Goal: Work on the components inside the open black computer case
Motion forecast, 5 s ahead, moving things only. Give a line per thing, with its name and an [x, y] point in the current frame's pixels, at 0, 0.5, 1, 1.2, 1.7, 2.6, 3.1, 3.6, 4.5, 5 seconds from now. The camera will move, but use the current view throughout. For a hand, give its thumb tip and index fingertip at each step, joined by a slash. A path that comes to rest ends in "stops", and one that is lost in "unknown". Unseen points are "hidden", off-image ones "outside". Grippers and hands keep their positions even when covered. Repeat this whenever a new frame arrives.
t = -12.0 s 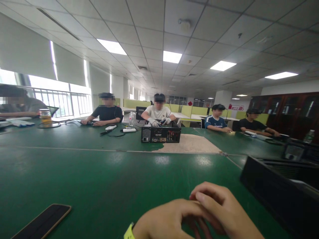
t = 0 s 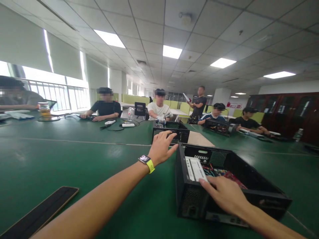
open black computer case: [227, 186] [190, 200] [185, 199] stops
left hand: [177, 146]/[177, 135] [197, 167]/[192, 166] [183, 194]/[188, 199] [180, 193]/[188, 199] [181, 198]/[185, 199] [184, 190]/[189, 192] [182, 197]/[183, 200] [182, 189]/[182, 186] stops
right hand: [203, 179]/[207, 188] [175, 203]/[180, 208] [194, 199]/[189, 191] [192, 197]/[187, 191] [189, 194]/[188, 190] [192, 185]/[189, 183] [195, 191]/[192, 187] [196, 197]/[194, 192] stops

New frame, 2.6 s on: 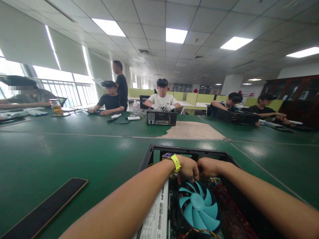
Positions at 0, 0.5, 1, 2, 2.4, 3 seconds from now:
left hand: [193, 184]/[198, 186] [191, 192]/[192, 194] [190, 182]/[190, 179] stops
right hand: [201, 178]/[197, 176] [204, 185]/[201, 181] [206, 192]/[203, 186] stops

